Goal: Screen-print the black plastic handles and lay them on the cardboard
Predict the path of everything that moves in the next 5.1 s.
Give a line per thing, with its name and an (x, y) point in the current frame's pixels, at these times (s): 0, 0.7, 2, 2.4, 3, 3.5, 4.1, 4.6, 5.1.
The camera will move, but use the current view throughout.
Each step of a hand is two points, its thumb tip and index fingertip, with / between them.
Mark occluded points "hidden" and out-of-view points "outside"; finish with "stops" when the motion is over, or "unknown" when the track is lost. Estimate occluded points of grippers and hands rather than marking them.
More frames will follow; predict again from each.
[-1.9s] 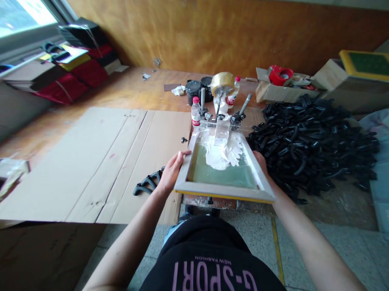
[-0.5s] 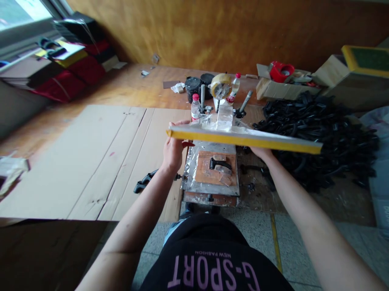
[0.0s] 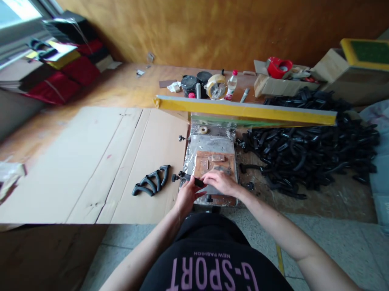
screen-printing frame with yellow edge: (237, 115) (237, 115) (221, 159) (214, 164) (214, 164) (224, 151) (209, 124) stops
ink-covered squeegee: (213, 125) (213, 125) (213, 125) (212, 148) (218, 173) (220, 125) hidden hidden hidden
bunch of nested black plastic handles: (150, 182) (150, 182) (150, 182) (150, 182) (150, 182) (150, 182) (150, 182) (143, 185) (135, 167)
black plastic handle: (165, 174) (165, 174) (165, 174) (165, 174) (165, 174) (165, 174) (165, 174) (169, 169) (176, 180)
black plastic handle: (198, 183) (144, 184) (138, 195) (138, 195) (138, 195) (138, 195) (138, 195) (138, 195) hidden
black plastic handle: (249, 167) (218, 166) hidden hidden hidden hidden (186, 179) (126, 211) (121, 175)
left hand: (193, 175)/(200, 180) (156, 174)/(157, 186) (177, 147)/(186, 146) (191, 168)/(187, 160) (190, 167)/(189, 163) (171, 138)/(186, 140) (190, 180)/(198, 181) (138, 203)/(143, 211) (137, 173)/(139, 181)
right hand: (210, 174)/(208, 177) (222, 164)/(217, 162) unknown

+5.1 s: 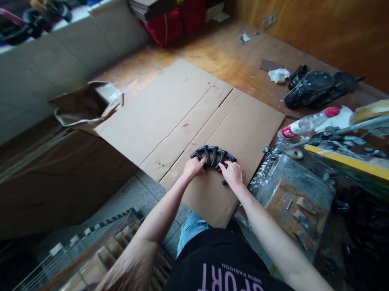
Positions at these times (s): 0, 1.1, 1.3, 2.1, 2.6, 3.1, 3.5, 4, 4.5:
bunch of nested black plastic handles: (211, 157) (212, 153) (212, 152) (208, 151) (207, 150) (208, 147) (216, 108) (233, 85) (235, 84)
black plastic handle: (197, 157) (195, 155) (195, 155) (192, 155) (192, 155) (192, 152) (200, 109) hidden hidden
left hand: (205, 160)/(203, 167) (215, 167)/(215, 157) (217, 166)/(217, 157) (213, 165)/(212, 160) (217, 166)/(214, 159) (216, 165)/(213, 156) (219, 130)/(218, 121) (234, 103)/(232, 96) (235, 103)/(233, 93)
right hand: (221, 165)/(225, 163) (221, 162)/(225, 162) (220, 161)/(224, 162) (218, 158)/(221, 159) (220, 159)/(221, 157) (222, 160)/(222, 155) (227, 146)/(225, 139) stops

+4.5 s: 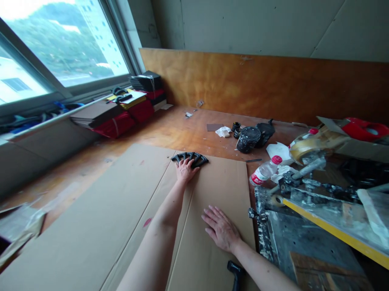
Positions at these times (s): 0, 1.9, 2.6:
bunch of nested black plastic handles: (190, 159) (212, 172) (212, 172)
right hand: (208, 230)/(201, 216) outside outside

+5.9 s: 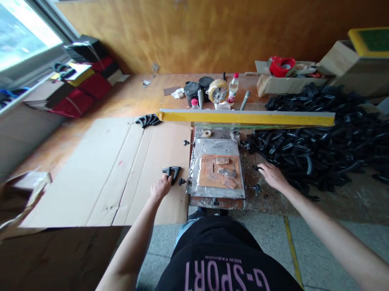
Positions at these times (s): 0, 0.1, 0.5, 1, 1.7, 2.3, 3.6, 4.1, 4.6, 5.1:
screen-printing frame with yellow edge: (237, 120) (237, 120) (236, 120) (226, 149) (219, 166) (236, 117) (234, 122) (224, 161) (224, 164) (217, 166)
ink-covered squeegee: hidden hidden hidden (219, 143) (222, 171) hidden hidden (222, 131) (222, 131) (219, 164)
black plastic handle: (259, 168) (244, 166) (218, 168) hidden hidden (222, 167) hidden (158, 178) stops
right hand: (260, 170)/(256, 168) (244, 168)/(241, 164) (218, 167)/(219, 167) (223, 148)/(223, 138) (219, 172)/(217, 170) (233, 159)/(237, 161) (222, 170)/(216, 166) unknown

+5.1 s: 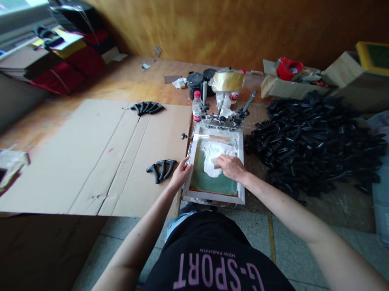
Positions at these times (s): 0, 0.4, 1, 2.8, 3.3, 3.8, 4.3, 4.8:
screen-printing frame with yellow edge: (215, 163) (215, 163) (238, 132) (221, 164) (216, 163) (216, 163) (238, 136) (249, 118)
ink-covered squeegee: (218, 162) (220, 173) (228, 113) (228, 113) (218, 162) (220, 167) (227, 115) (227, 115)
left hand: (192, 165)/(190, 158) (192, 165)/(190, 159) (179, 119)/(189, 120) (186, 157)/(190, 155) (191, 167)/(190, 161) (192, 166)/(190, 161) (179, 120)/(189, 121) (216, 176)/(220, 178)
right hand: (222, 163)/(218, 164) (220, 173)/(215, 174) (240, 147)/(242, 148) (252, 151)/(248, 148) (222, 164)/(218, 165) (217, 168)/(213, 166) (245, 142)/(246, 143) (220, 166)/(221, 165)

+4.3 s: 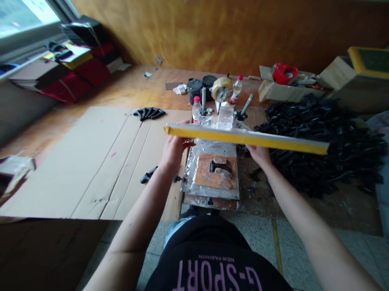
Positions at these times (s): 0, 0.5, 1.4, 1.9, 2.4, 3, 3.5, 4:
screen-printing frame with yellow edge: (236, 137) (245, 120) (245, 120) (245, 120) (222, 163) (216, 166) (217, 166) (246, 125)
ink-covered squeegee: (225, 118) (225, 118) (225, 118) (225, 118) (225, 118) (222, 174) (218, 150) hidden
black plastic handle: (221, 167) (219, 166) (186, 176) (140, 189) stops
black plastic handle: (255, 173) (255, 173) (255, 177) (215, 167) hidden hidden hidden (220, 167)
left hand: (180, 123)/(189, 124) (216, 177)/(220, 179) unknown
right hand: (244, 143)/(245, 144) (220, 168)/(221, 167) (260, 173)/(253, 171) (219, 169)/(214, 167) (248, 155)/(245, 153) (226, 174)/(221, 176) (216, 155)/(213, 147) (229, 163)/(233, 164)

